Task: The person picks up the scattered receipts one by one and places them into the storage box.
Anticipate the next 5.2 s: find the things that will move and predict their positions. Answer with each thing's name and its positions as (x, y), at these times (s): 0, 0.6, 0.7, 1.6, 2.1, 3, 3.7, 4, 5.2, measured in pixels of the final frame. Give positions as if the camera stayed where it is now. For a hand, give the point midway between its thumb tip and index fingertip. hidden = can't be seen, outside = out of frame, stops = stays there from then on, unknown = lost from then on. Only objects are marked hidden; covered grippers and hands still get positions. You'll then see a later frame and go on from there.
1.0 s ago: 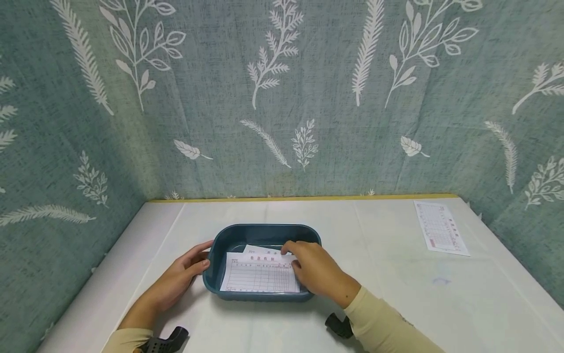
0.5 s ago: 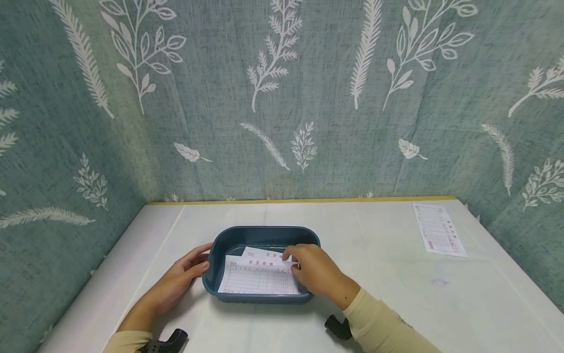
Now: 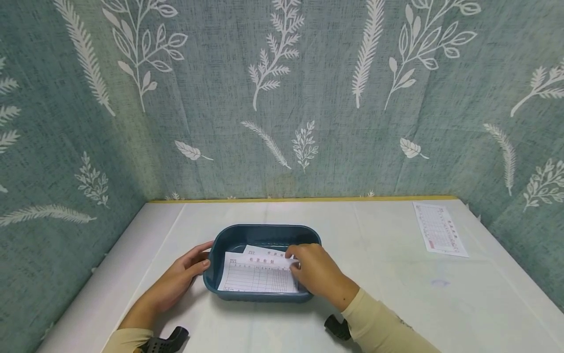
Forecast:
white printed receipt: (440, 228) (440, 228) (440, 228) (440, 228) (440, 228) (440, 228) (434, 230) (431, 228) (415, 215)
right hand: (281, 262) (281, 255) (283, 254) (369, 237) (399, 233) (433, 231) (430, 234) (431, 231) (425, 223)

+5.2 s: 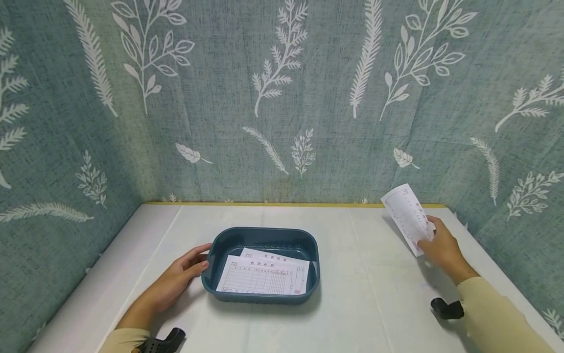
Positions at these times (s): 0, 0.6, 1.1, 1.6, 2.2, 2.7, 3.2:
white printed receipt: (410, 219) (378, 217) (350, 217) (323, 227) (296, 239) (279, 251) (274, 264)
right hand: (416, 228) (386, 226) (359, 227) (334, 237) (307, 245) (295, 250) (287, 258)

